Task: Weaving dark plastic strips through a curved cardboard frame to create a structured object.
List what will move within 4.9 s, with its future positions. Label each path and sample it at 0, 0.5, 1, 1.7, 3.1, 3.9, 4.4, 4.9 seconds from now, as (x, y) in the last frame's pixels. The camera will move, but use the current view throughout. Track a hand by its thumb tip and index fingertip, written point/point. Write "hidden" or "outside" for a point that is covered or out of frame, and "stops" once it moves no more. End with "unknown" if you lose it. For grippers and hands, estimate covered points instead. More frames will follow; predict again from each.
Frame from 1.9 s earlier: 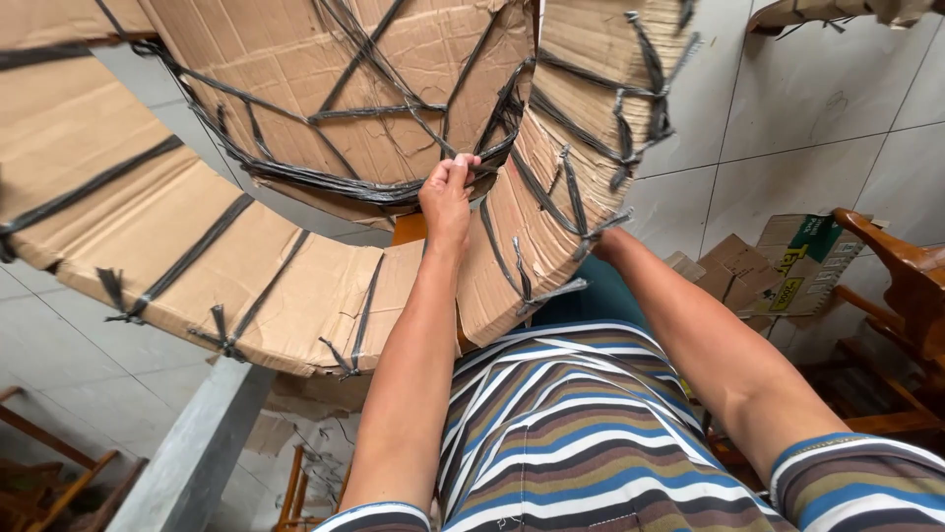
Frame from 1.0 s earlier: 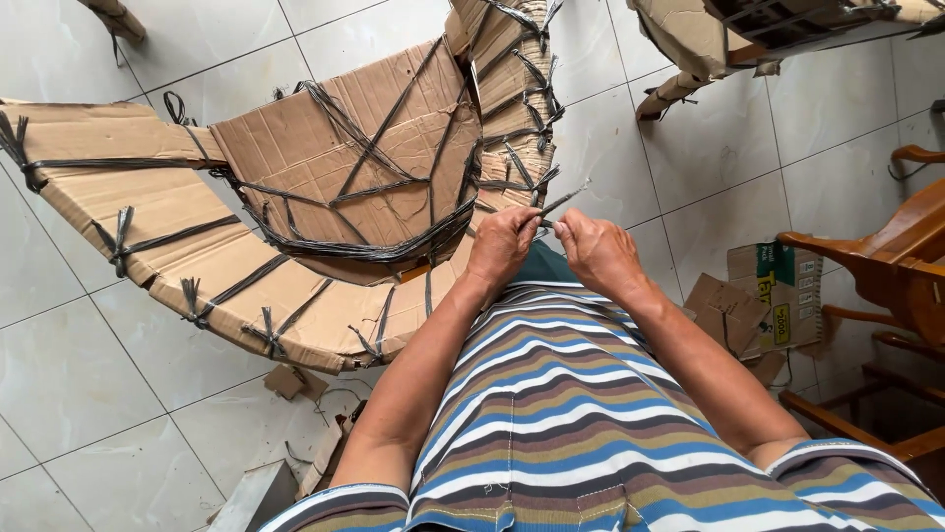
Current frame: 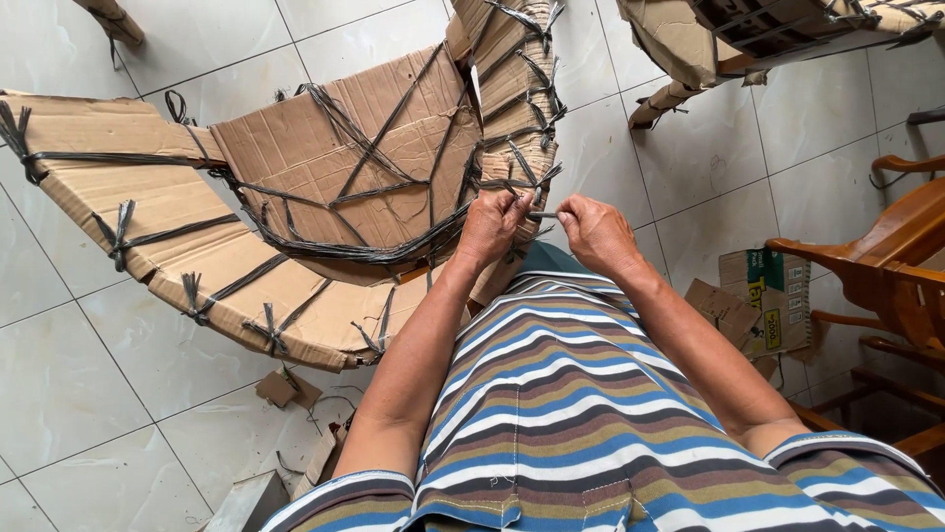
dark plastic strip: (542, 214) (526, 201) (529, 200) (528, 208) (521, 213) (523, 214) (533, 221) (558, 212)
left hand: (531, 193)/(528, 214) (528, 185)/(523, 207) (532, 176)/(527, 199) (531, 174)/(525, 195) (528, 175)/(521, 185) (523, 219)/(513, 225) (497, 214)/(494, 226) (545, 199)/(544, 207)
right hand: (561, 212)/(558, 214) (533, 218)/(539, 198) (533, 214)/(532, 209) (529, 215)/(532, 211) (529, 218)/(527, 218) (536, 211)/(533, 212) (574, 230)/(572, 240) (592, 204)/(593, 222)

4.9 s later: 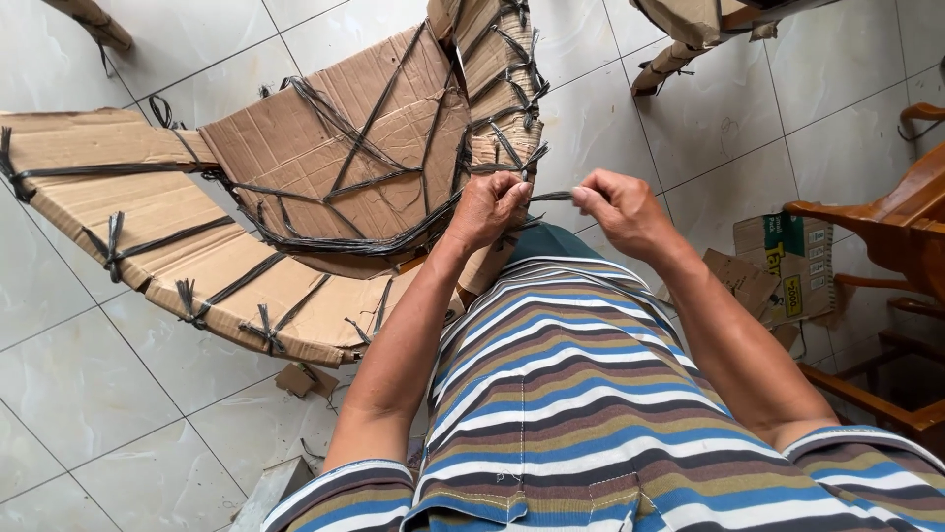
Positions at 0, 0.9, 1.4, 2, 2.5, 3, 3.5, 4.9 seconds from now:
dark plastic strip: (543, 197) (521, 179) (519, 186) (524, 190) (514, 185) (517, 180) (519, 190) (505, 178)
left hand: (530, 184)/(531, 192) (530, 194)/(534, 190) (527, 185)/(526, 187) (521, 183)/(522, 190) (515, 177)/(516, 188) (518, 196)/(509, 168) (515, 198)/(513, 170) (473, 227)/(463, 210)
right hand: (576, 188)/(578, 206) (527, 177)/(517, 168) (533, 186)/(524, 191) (554, 177)/(545, 175) (521, 194)/(517, 184) (526, 185)/(522, 183) (523, 193)/(522, 194) (568, 175)/(567, 177)

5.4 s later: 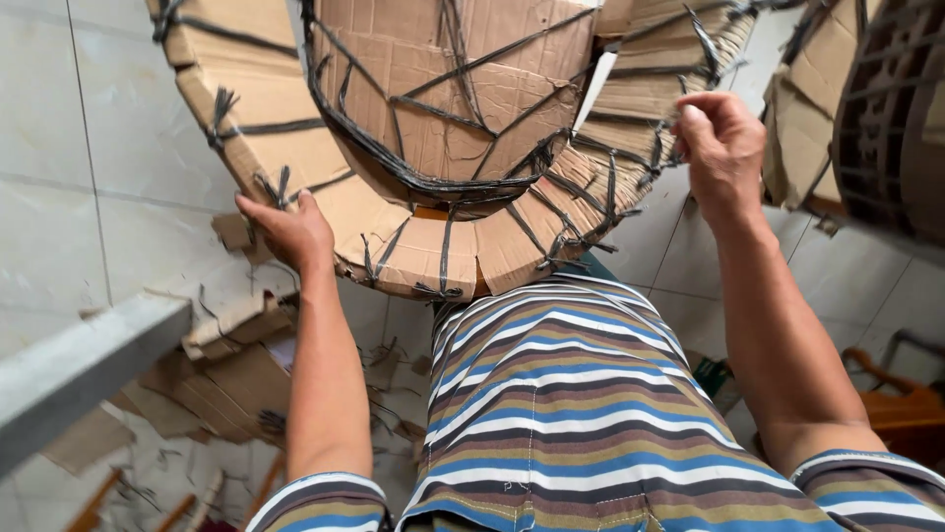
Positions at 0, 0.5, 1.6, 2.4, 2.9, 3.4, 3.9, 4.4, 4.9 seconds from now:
long dark plastic strip: hidden hidden (427, 181) (416, 103) (369, 178) (444, 239) (494, 247) (525, 248) (529, 258)
left hand: (300, 194)/(228, 200) (300, 204)/(232, 202) (301, 201)/(232, 193) (306, 191)/(241, 185) (376, 215)/(392, 188) (304, 151)/(338, 180) (290, 137)/(324, 162) (247, 132)/(287, 157) (246, 141)/(271, 152)
right hand: (692, 113)/(684, 109) (473, 156)/(474, 155) (429, 176)/(436, 170) (427, 130)/(424, 136) (409, 214)/(403, 220) (554, 291)/(552, 316) (665, 304)/(658, 332) (755, 308)/(733, 333) (764, 316)/(738, 342)

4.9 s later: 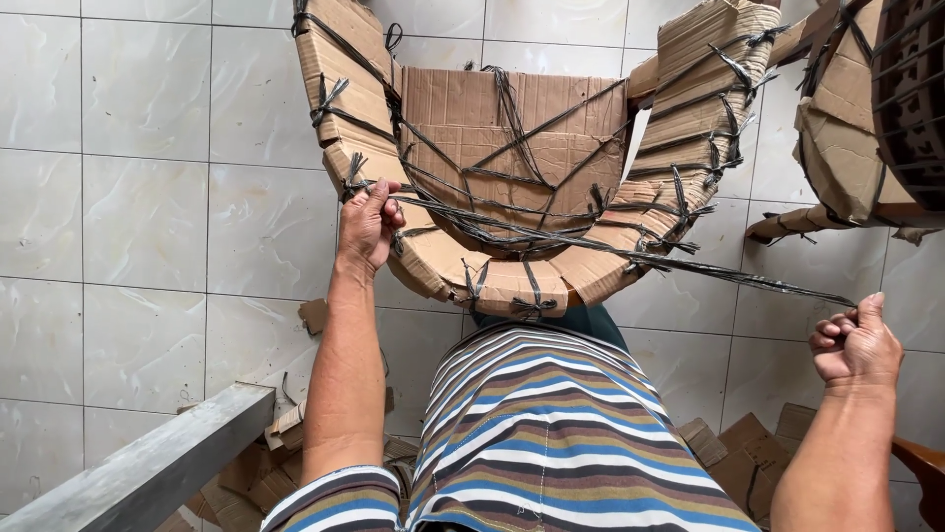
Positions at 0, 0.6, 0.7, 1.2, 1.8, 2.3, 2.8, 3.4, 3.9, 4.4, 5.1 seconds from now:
long dark plastic strip: (620, 253) (621, 257) (621, 256) (618, 251) (614, 251) (624, 249) (609, 273) (570, 260) (574, 263) (599, 278) (610, 254)
left hand: (380, 178)/(396, 187) (389, 188)/(392, 199) (384, 185)/(386, 200) (370, 184)/(380, 197) (366, 182)/(375, 202) (380, 187)/(358, 186) (620, 278)/(622, 283) (445, 158)/(466, 190) (347, 132)/(371, 160) (376, 154)/(397, 183) (339, 193)/(372, 212)
right hand: (876, 288)/(857, 320) (892, 299)/(868, 327) (891, 297)/(866, 325) (885, 287)/(859, 313) (874, 291)/(855, 314) (864, 261)/(842, 287) (617, 254)/(617, 269) (665, 298)/(654, 322) (748, 326)/(744, 361) (805, 351)/(785, 368) (866, 265)/(845, 289)

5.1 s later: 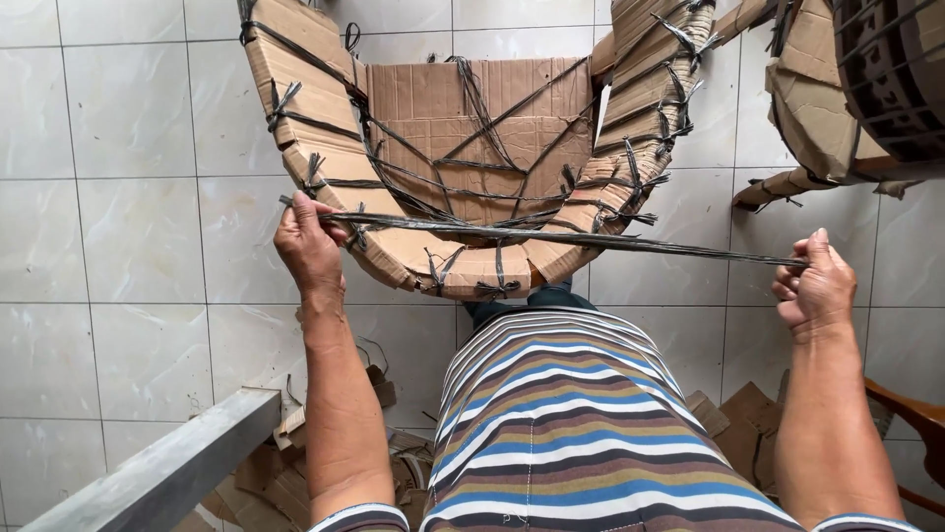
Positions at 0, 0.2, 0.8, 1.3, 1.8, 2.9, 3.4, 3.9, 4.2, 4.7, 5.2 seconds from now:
long dark plastic strip: (561, 236) (563, 236) (591, 208) (560, 223) (561, 213) (509, 238) (541, 241) (594, 326) (604, 313) (568, 268) (601, 230)
left hand: (290, 199)/(325, 214) (291, 203)/(323, 207) (379, 205)/(386, 191) (583, 247)/(584, 256) (569, 222)/(573, 234) (450, 197)/(468, 206) (433, 183)/(446, 189) (501, 213)/(506, 221) (520, 223)/(522, 227) (549, 236)/(550, 239) (603, 223)/(602, 227)
right hand: (821, 227)/(803, 252) (820, 222)/(810, 240) (765, 205)/(770, 185) (646, 250)/(638, 233) (665, 367)/(668, 364) (552, 251)/(544, 254) (642, 290)/(632, 303) (692, 452)/(719, 462) (678, 479)/(700, 489) (702, 405)/(726, 418) (606, 245)/(603, 214)

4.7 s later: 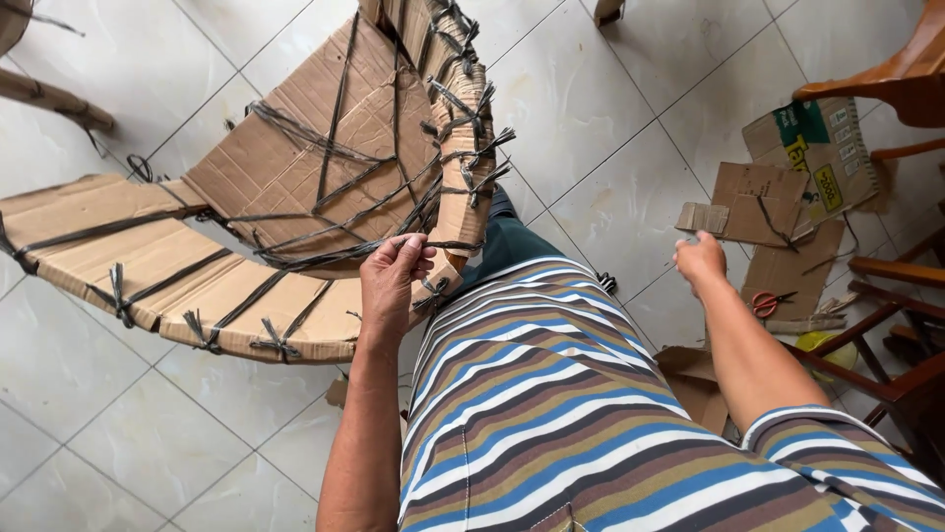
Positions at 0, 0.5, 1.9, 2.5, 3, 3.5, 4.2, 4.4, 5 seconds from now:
long dark plastic strip: (458, 247) (453, 198) (447, 219) (434, 209) (436, 219) (480, 218) (479, 219) (488, 217) (465, 231)
left hand: (418, 236)/(424, 234) (450, 191)/(455, 191) (452, 216)/(457, 225) (419, 205)/(426, 210) (396, 208)/(405, 211) (479, 224)/(480, 223) (459, 236)/(479, 219) (476, 228)/(486, 226) (478, 237)/(483, 241)
right hand: (674, 243)/(702, 236) (465, 212)/(443, 183) (517, 235)/(519, 242) (518, 241)/(524, 254) (529, 229)/(533, 241) (488, 233)/(470, 215) (470, 223)/(472, 238) (475, 220)/(471, 227) (470, 230)/(454, 215)

